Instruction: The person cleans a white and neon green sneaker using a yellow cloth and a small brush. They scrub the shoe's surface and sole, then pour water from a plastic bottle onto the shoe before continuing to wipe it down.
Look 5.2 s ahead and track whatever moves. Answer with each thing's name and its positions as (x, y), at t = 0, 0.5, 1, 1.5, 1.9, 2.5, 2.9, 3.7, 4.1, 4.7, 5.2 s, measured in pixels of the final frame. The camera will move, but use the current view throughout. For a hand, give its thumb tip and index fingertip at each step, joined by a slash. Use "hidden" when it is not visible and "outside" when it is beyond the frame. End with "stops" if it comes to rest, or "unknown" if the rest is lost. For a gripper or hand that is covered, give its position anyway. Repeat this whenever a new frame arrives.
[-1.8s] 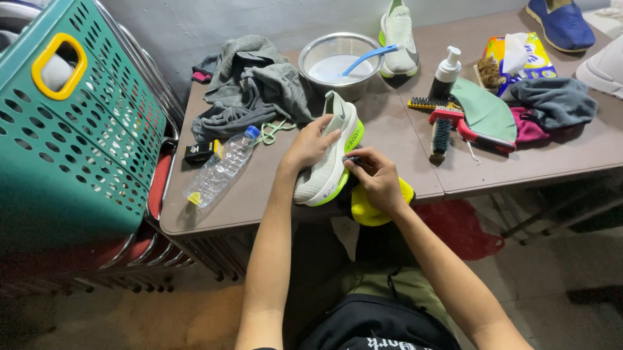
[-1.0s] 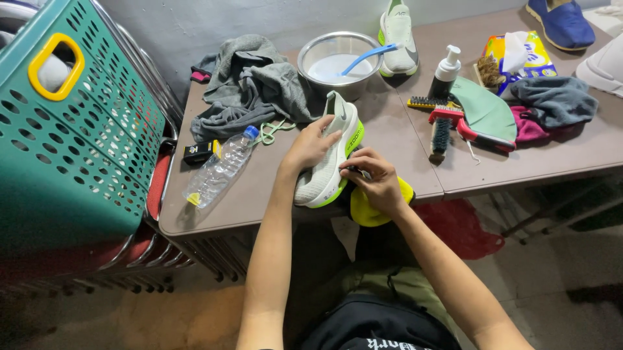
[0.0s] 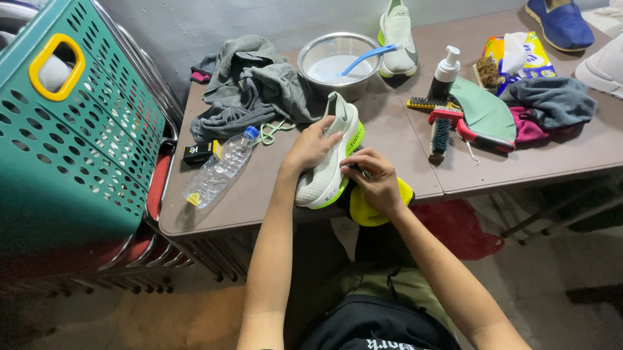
right hand: (341, 169)/(341, 161) (338, 175)/(338, 168) (338, 173)/(338, 165) (341, 170)/(341, 163) (342, 167)/(343, 159) (341, 174)/(343, 168) (338, 179)/(341, 174) (343, 175)/(345, 170) (342, 169)/(343, 163) (338, 162)/(338, 154) (341, 153)/(339, 149)

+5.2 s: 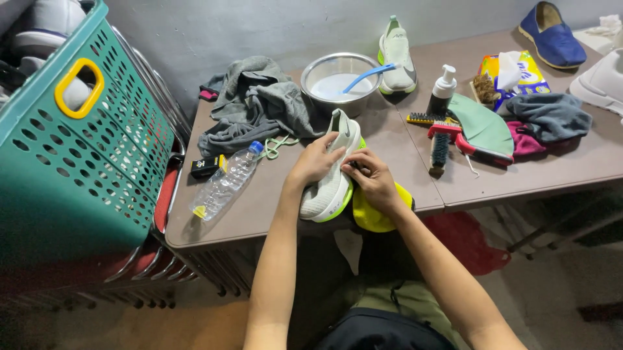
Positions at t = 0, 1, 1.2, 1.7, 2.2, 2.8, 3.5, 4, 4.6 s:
yellow and grey cloth: (378, 206) (383, 195) (385, 186) (384, 191) (386, 191) (389, 199) (388, 200) (388, 200) (392, 190)
right hand: (342, 166)/(340, 162) (350, 145)/(355, 138) (360, 131)/(364, 128) (358, 140)/(359, 134) (357, 144)/(357, 140) (346, 174)/(342, 169) (350, 175)/(342, 173) (350, 186)/(341, 185) (340, 201)/(330, 198)

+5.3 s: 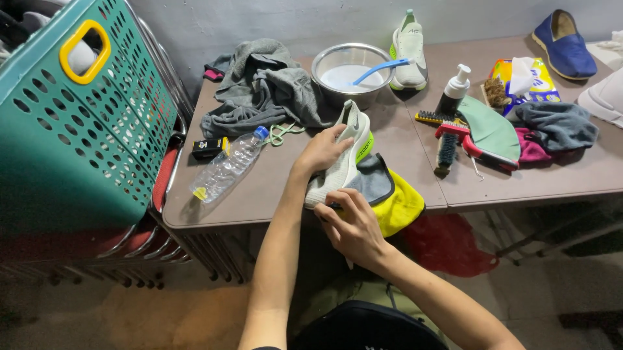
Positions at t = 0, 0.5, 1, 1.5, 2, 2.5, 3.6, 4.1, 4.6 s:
right hand: (323, 212)/(315, 208) (323, 215)/(317, 211) (328, 217)/(323, 214) (336, 215)/(334, 210) (343, 219)/(342, 214) (359, 213)/(360, 207) (355, 204)/(357, 199) (357, 200)/(359, 195) (358, 196)/(360, 193)

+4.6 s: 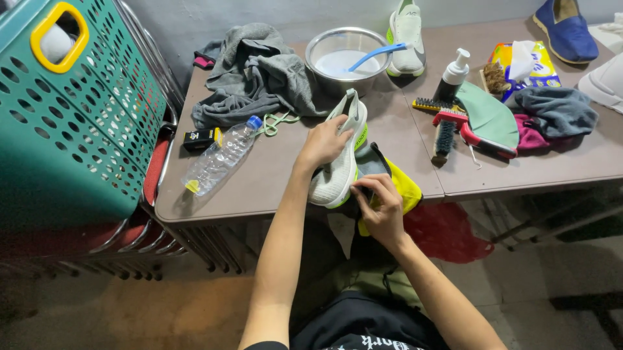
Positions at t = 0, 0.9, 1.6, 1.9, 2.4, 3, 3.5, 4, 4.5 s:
right hand: (353, 188)/(354, 185) (347, 188)/(348, 184) (349, 180)/(349, 175) (352, 166)/(353, 160) (352, 162)/(354, 153) (353, 167)/(354, 159) (354, 163)/(354, 155) (347, 180)/(348, 171) (347, 182)/(347, 176)

